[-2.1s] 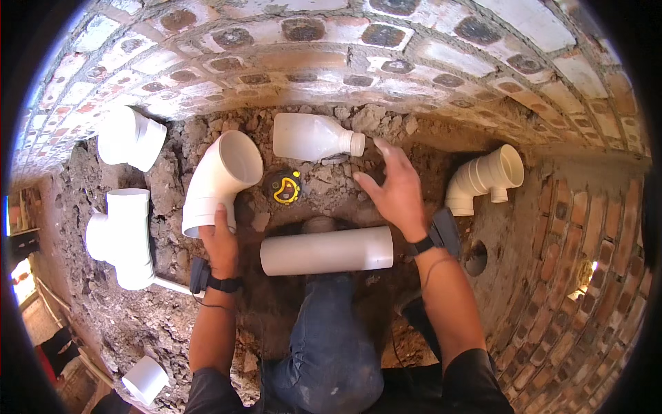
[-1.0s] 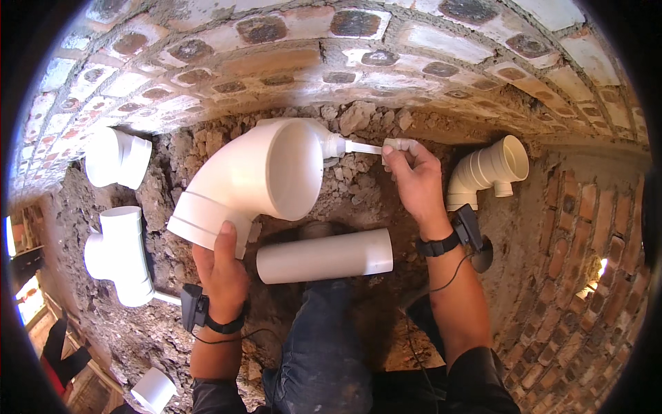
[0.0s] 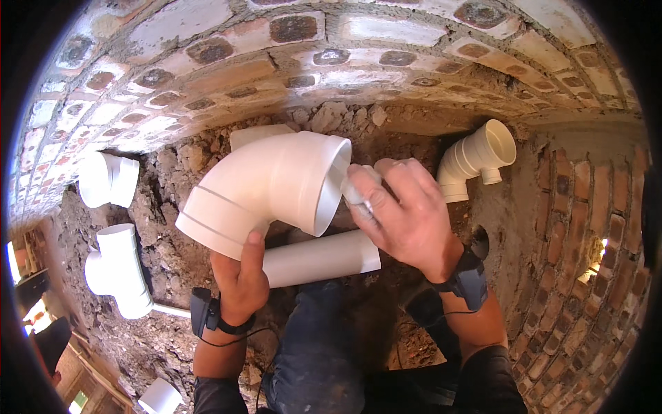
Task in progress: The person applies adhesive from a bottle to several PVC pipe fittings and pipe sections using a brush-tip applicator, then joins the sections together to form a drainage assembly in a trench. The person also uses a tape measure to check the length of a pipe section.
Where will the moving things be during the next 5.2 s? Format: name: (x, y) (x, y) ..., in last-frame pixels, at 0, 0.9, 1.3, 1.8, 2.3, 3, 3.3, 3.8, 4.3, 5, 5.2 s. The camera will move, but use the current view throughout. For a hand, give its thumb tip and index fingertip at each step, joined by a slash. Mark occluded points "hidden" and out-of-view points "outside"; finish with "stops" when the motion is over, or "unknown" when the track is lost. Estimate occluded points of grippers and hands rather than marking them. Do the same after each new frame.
white PVC 90-degree elbow: (264, 184) (251, 192) (178, 193) (194, 203) (208, 197) (245, 189) (260, 189) (255, 195) stops
adhesive bottle cap with brush applicator: (357, 186) (368, 187) (354, 158) (352, 159) (324, 149) (361, 181) (362, 181) (347, 180) (348, 176) (381, 181) (376, 186)
left hand: (255, 231)/(250, 198) (244, 240)/(237, 205) (176, 244)/(161, 230) (187, 253)/(173, 228) (198, 250)/(184, 224) (242, 238)/(232, 206) (258, 239)/(247, 207) (250, 238)/(246, 212) (248, 242)/(246, 216) (251, 246)/(249, 217) (250, 246)/(251, 219)
right hand: (365, 204)/(359, 169) (365, 204)/(376, 170) (345, 163)/(352, 149) (349, 151)/(349, 150) (319, 156)/(324, 141) (361, 182)/(362, 174) (361, 190)/(367, 164) (359, 198)/(343, 168) (373, 203)/(348, 184) (378, 189)/(383, 166) (381, 182)/(376, 177)

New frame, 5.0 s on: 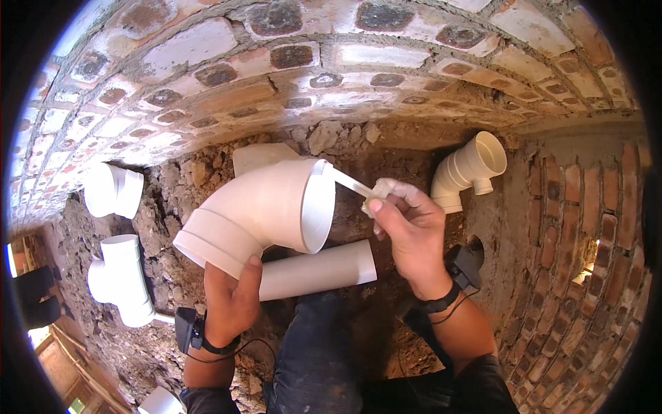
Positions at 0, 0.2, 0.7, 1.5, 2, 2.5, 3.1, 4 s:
white PVC 90-degree elbow: (257, 209) (256, 209) (245, 204) (242, 207) (252, 209) (264, 210) (199, 208) (211, 210)
adhesive bottle cap with brush applicator: (373, 196) (369, 200) (355, 227) (355, 214) (376, 198) (377, 207) (358, 173) (325, 166)
left hand: (253, 256)/(251, 230) (253, 257)/(254, 232) (238, 250)/(236, 225) (238, 256)/(240, 234) (246, 261)/(246, 237) (258, 260)/(258, 234) (188, 259)/(177, 236) (198, 261)/(187, 238)
right hand: (371, 202)/(375, 181) (374, 196)/(369, 192) (368, 240)/(354, 211) (370, 230)/(347, 204) (371, 212)/(382, 179) (374, 218)/(383, 188) (355, 182)/(360, 161) (325, 167)/(326, 157)

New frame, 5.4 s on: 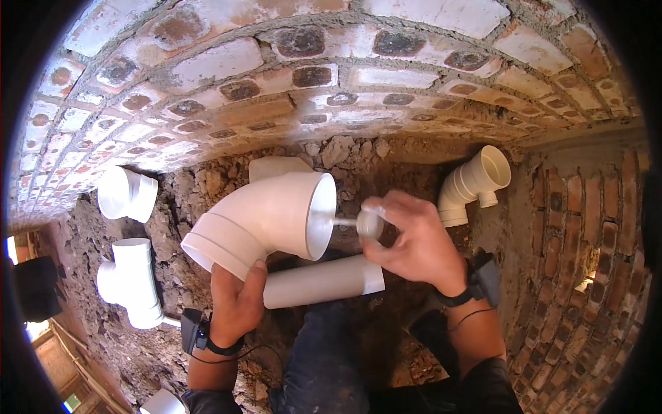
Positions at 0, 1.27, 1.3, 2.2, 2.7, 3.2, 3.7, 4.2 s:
white PVC 90-degree elbow: (261, 215) (207, 237) (200, 240) (199, 219) (209, 220) stops
adhesive bottle cap with brush applicator: (366, 223) (353, 212) (358, 213) (361, 199) (333, 183) (338, 180) (346, 173) (334, 181)
straight white PVC pipe section: (323, 282) (323, 282) (323, 282) (323, 282) (323, 282) (324, 283) (326, 282) (268, 303)
left hand: (257, 260)/(259, 239) (217, 280)/(216, 258) (210, 282)/(208, 262) (207, 257)/(208, 252) (327, 297)/(320, 271) (340, 290)/(351, 255) (338, 288)/(341, 253) (277, 333)/(248, 275)
right hand: (373, 234)/(368, 203) (356, 223)/(356, 190) (357, 226)/(357, 193) (363, 190)/(361, 188) (330, 192)/(333, 172) (335, 190)/(340, 170) (336, 180)/(338, 171) (330, 190)/(335, 171)

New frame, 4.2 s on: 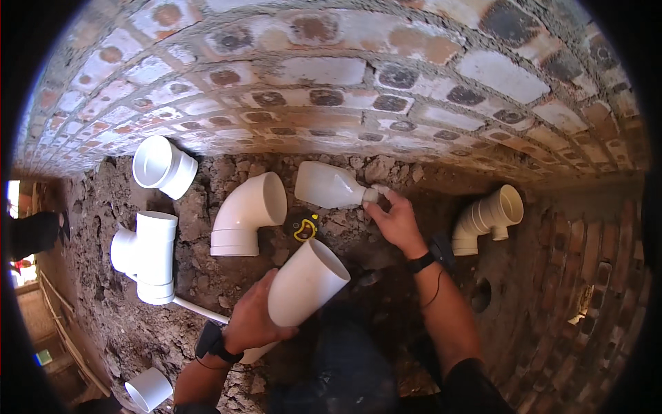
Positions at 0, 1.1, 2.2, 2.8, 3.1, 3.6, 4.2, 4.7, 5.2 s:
adhesive bottle cap with brush applicator: (371, 196) (446, 258) (470, 317) (485, 299) (510, 360) (517, 333) (509, 368) (474, 369) (478, 349)
straight white PVC pipe section: (292, 298) (327, 272) (366, 293) (373, 316) (364, 305) (371, 320) (366, 311) (355, 309) (363, 315)
left hand: (296, 327)/(279, 268) (331, 297)/(341, 240) (370, 326)/(387, 246) (350, 344)/(416, 292) (351, 331)/(425, 297) (375, 333)/(439, 322) (354, 335)/(431, 294) (350, 349)/(381, 255) (370, 354)/(393, 267)
right hand: (367, 202)/(373, 187) (453, 254)/(446, 251) (480, 311)/(469, 310) (494, 298)/(485, 289) (503, 367)/(522, 351) (512, 343)/(526, 320) (503, 373)/(525, 359) (468, 370)/(488, 366) (470, 351)/(493, 341)

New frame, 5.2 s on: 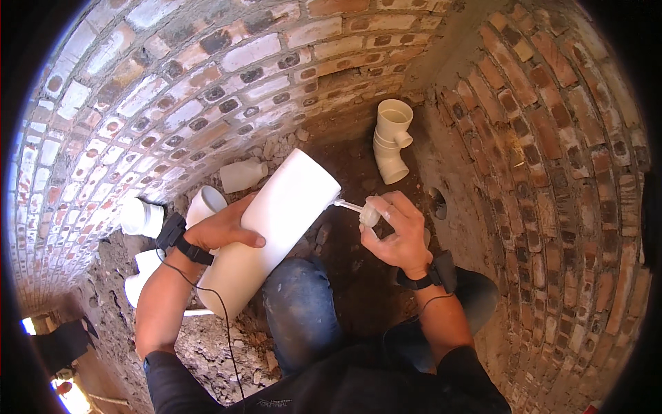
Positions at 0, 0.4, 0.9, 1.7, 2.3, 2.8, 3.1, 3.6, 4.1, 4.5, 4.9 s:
adhesive bottle cap with brush applicator: (367, 213) (338, 196) (335, 168) (283, 160) (264, 160) (270, 153) (282, 155) (311, 161) (342, 172) (309, 153) (350, 176)
straight white PVC pipe section: (269, 230) (265, 232) (241, 253) (235, 264) (245, 262) (249, 251) (258, 242) (270, 223) (276, 217) (280, 225) (274, 215)
left hand: (266, 243)/(275, 191) (262, 247)/(277, 193) (223, 267)/(237, 235) (221, 280)/(235, 257) (229, 277)/(243, 255) (235, 263)/(247, 240) (245, 249)/(255, 228) (260, 227)/(273, 205) (267, 218)/(277, 198) (284, 228)/(287, 201) (266, 219)/(277, 193)
right hand: (369, 221)/(370, 198) (351, 205)/(345, 179) (342, 171)/(341, 159) (286, 157)/(290, 159) (268, 165)/(269, 154) (271, 152)/(275, 152) (284, 149)/(288, 157) (322, 156)/(321, 160) (345, 169)/(346, 173) (311, 159)/(321, 154) (355, 171)/(353, 174)

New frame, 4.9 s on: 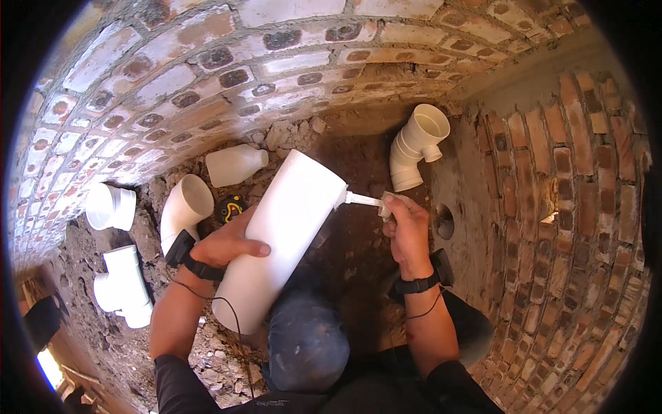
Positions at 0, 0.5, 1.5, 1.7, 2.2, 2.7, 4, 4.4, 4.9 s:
white PVC 90-degree elbow: (183, 210) (183, 210) (183, 210) (183, 210) (183, 210) (183, 210) (231, 227) (322, 246) (338, 269)
adhesive bottle cap with brush applicator: (384, 204) (378, 172) (300, 166) (293, 167) (269, 155) (269, 155) hidden hidden hidden
straight white PVC pipe section: (279, 238) (291, 256) (196, 252) (200, 259) (208, 219) (343, 194) (422, 276) (444, 301) (445, 305)
left hand: (271, 249)/(282, 203) (287, 281)/(297, 217) (188, 283)/(191, 239) (190, 287)/(193, 244) (198, 250)/(202, 204) (337, 249)/(324, 174) (221, 284)/(233, 254) (300, 297)/(298, 258) (337, 312)/(322, 273)
right hand: (387, 194)/(381, 195) (379, 169)/(370, 165) (305, 154)/(304, 167) (296, 156)/(297, 169) (293, 164)/(302, 155) (423, 273)/(402, 246) (491, 334)/(487, 308) (492, 352)/(490, 333) (491, 343)/(488, 325)

